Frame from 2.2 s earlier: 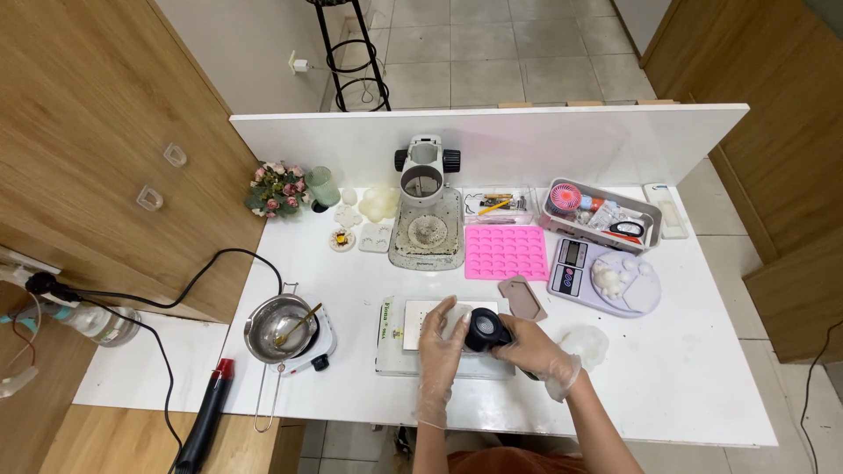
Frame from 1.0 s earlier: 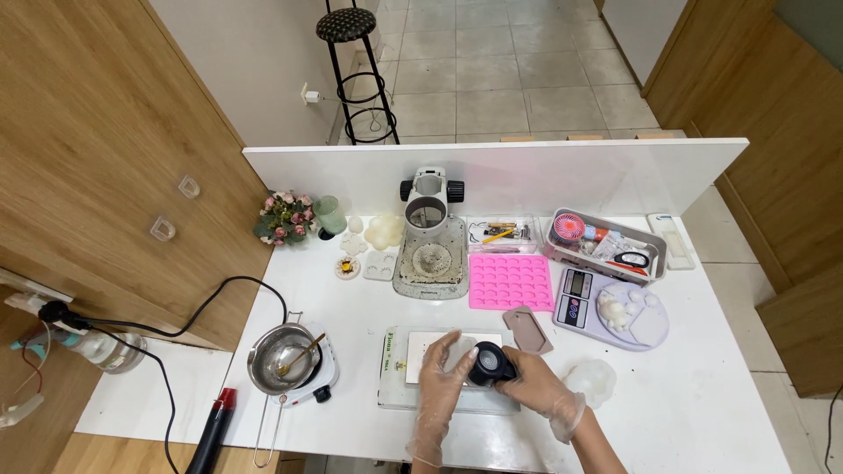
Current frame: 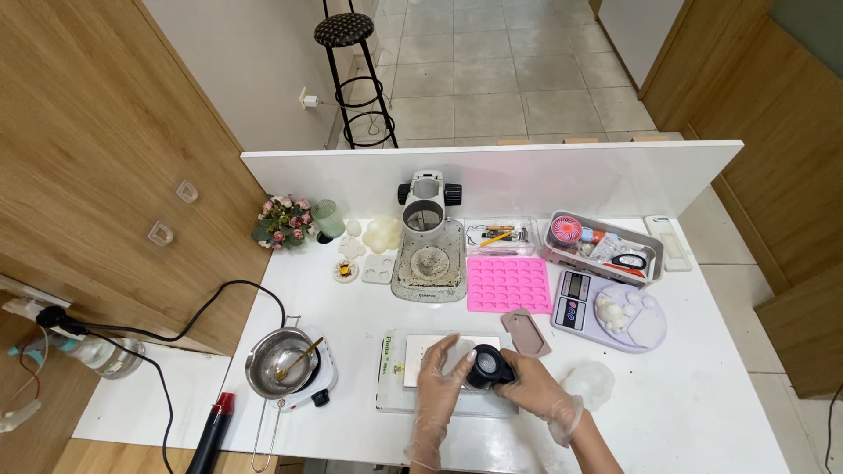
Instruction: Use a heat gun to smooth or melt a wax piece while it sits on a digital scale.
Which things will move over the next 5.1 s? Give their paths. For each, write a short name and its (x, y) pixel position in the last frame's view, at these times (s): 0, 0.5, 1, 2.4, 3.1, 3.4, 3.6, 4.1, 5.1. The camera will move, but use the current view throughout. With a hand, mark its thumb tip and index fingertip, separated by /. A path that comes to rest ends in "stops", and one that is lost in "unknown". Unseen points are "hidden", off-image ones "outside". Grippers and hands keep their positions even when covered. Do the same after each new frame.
left hand: (474, 356)/(458, 336) (473, 356)/(458, 336) (475, 356)/(459, 336) (401, 338)/(416, 324) (438, 355)/(406, 338) (437, 354)/(404, 336) (437, 352)/(404, 338) (442, 350)/(399, 340) (450, 350)/(442, 323)

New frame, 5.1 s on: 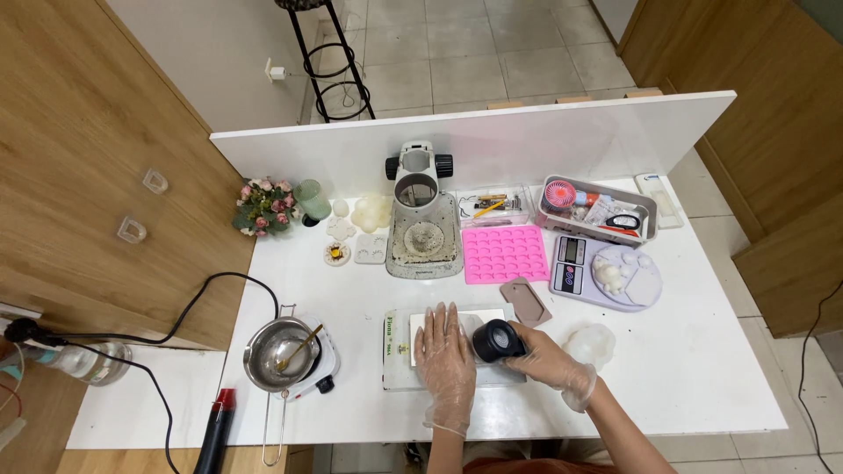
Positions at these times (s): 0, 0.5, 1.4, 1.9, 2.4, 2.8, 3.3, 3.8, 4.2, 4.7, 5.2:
right hand: (501, 364)/(494, 327) (503, 365)/(495, 330) (502, 365)/(494, 329) (500, 366)/(492, 330) (501, 367)/(491, 334) (501, 368)/(491, 335) (503, 368)/(496, 343) (502, 376)/(495, 346) (503, 374)/(498, 346) (501, 370)/(493, 341) (500, 370)/(491, 341)

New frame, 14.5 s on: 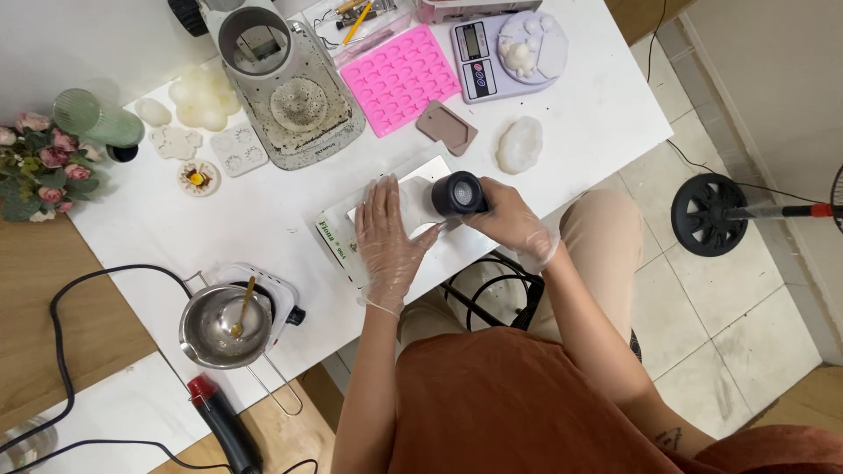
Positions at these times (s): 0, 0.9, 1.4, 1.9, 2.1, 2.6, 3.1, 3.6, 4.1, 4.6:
black handheld blower (heat gun or fan): (458, 195) (451, 191) (491, 185) (490, 182) (489, 186) (467, 196) (469, 185) (459, 190) (457, 202) (458, 207)
left hand: (443, 228)/(391, 177) (441, 232)/(391, 181) (451, 235)/(434, 188) (449, 242)/(438, 196) (449, 242)/(438, 197) (451, 232)/(430, 188) stops
right hand: (464, 218)/(461, 190) (458, 215)/(453, 188) (489, 210)/(490, 184) (489, 208)/(491, 181) (487, 211)/(488, 183) (467, 217)/(472, 190) (466, 207)/(470, 179) (462, 213)/(465, 186) (460, 226)/(463, 206) (459, 233)/(464, 216)

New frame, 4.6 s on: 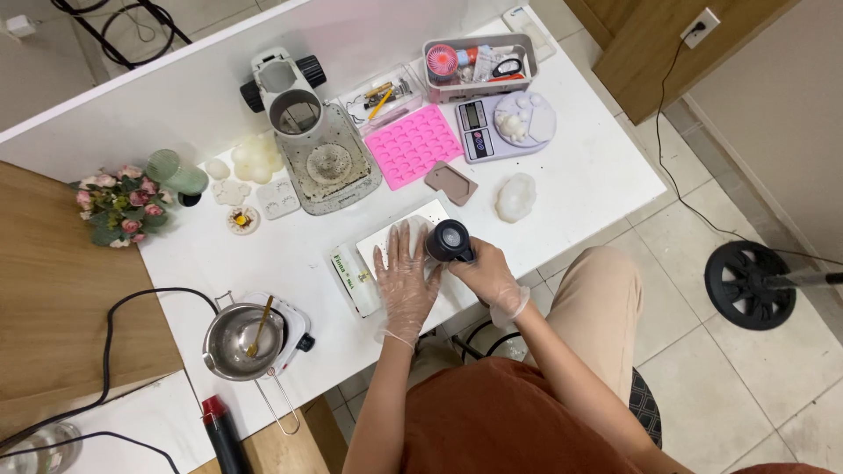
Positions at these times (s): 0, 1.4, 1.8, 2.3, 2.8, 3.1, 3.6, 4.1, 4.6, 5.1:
black handheld blower (heat gun or fan): (449, 242) (465, 225) (451, 221) (422, 222) (427, 222) (431, 219) stops
left hand: (440, 269)/(423, 226) (445, 263)/(406, 205) (444, 259)/(395, 209) (430, 249)/(378, 206) (434, 248)/(389, 200) (431, 247)/(394, 197) stops
right hand: (449, 265)/(456, 251) (467, 248)/(467, 236) (454, 247)/(452, 230) (432, 245)/(427, 226) (436, 241)/(436, 224) (440, 237)/(438, 218) (440, 235)/(439, 219) (443, 236)/(440, 222) stops

